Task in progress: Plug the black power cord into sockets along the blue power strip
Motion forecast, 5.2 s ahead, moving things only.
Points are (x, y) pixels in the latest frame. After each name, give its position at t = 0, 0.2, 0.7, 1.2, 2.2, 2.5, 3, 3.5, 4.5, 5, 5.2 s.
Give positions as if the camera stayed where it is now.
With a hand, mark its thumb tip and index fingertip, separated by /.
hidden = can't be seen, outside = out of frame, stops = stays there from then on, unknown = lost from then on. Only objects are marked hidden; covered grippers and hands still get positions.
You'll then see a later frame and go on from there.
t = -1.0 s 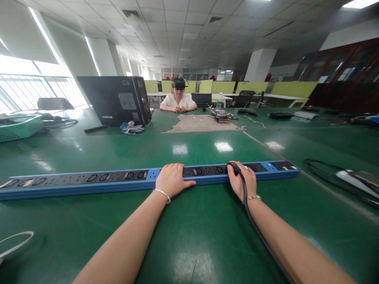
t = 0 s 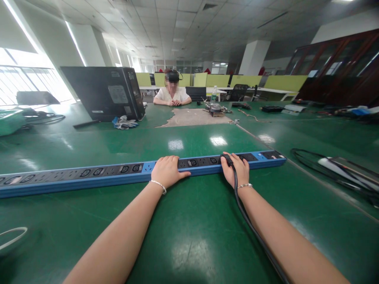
black power cord: (239, 204) (240, 204) (239, 203) (241, 201) (189, 206) (188, 207) (186, 208) (185, 208) stops
left hand: (190, 174)/(180, 160) (190, 173)/(179, 160) (190, 173)/(180, 160) (190, 173)/(180, 160) (180, 164)/(179, 164) (179, 164)/(179, 164) (179, 164)/(184, 150) (182, 170)/(190, 157) (188, 165)/(188, 156) stops
right hand: (222, 159)/(223, 154) (223, 159)/(223, 155) (224, 156)/(223, 154) (223, 155)/(219, 152) (180, 158)/(183, 156) (179, 158)/(182, 157) (181, 164)/(183, 156) (187, 170)/(184, 160) (194, 164)/(189, 160) stops

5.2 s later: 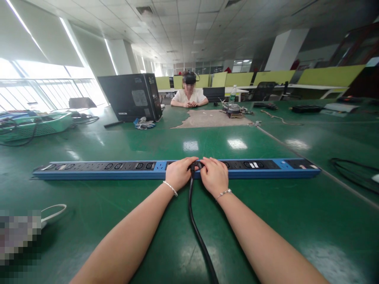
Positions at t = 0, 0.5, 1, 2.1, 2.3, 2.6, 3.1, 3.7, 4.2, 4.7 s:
black power cord: (191, 213) (187, 204) (157, 210) (148, 214) (146, 214) (148, 215) (148, 215) (149, 216) (149, 219) (150, 221)
left hand: (196, 167)/(197, 159) (191, 152)/(190, 144) (172, 158)/(173, 152) (161, 162)/(163, 155) (162, 163)/(162, 155) (164, 164)/(163, 156) (165, 167)/(165, 159) (157, 168)/(163, 157) (161, 162)/(158, 163) (162, 163)/(160, 162)

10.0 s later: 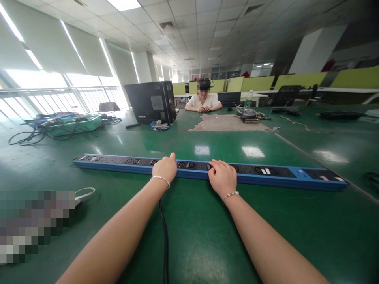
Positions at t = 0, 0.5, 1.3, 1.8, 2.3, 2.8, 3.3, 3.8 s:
black power cord: (163, 217) (165, 207) (131, 215) (132, 218) (132, 220) (135, 221) (135, 222) (133, 229)
left hand: (173, 160)/(172, 160) (167, 139)/(163, 140) (140, 155)/(136, 159) (147, 158)/(141, 159) stops

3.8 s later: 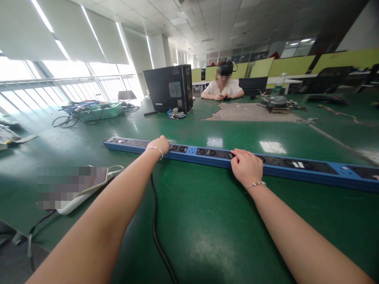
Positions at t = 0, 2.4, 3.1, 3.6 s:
black power cord: (156, 205) (173, 201) stops
left hand: (168, 142)/(163, 143) (195, 149)/(190, 147) stops

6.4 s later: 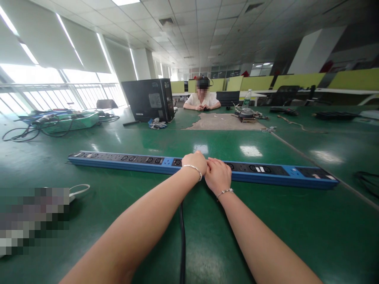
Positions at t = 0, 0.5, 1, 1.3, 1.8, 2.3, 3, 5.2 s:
black power cord: (182, 221) (183, 220) (184, 219) (183, 218) (183, 212) (185, 205) (189, 204) (189, 211)
left hand: (202, 161)/(198, 158) (203, 162)/(199, 158) (202, 162)/(198, 158) (203, 166)/(201, 162) (201, 158)/(199, 160) (193, 166)/(193, 162) (191, 164)/(193, 161) (199, 162)/(198, 170)
right hand: (209, 166)/(204, 163) (208, 166)/(204, 163) (208, 166)/(204, 163) (208, 166)/(204, 163) (204, 167)/(201, 161) (195, 169)/(193, 160) (196, 165)/(194, 158) (197, 165)/(197, 159)

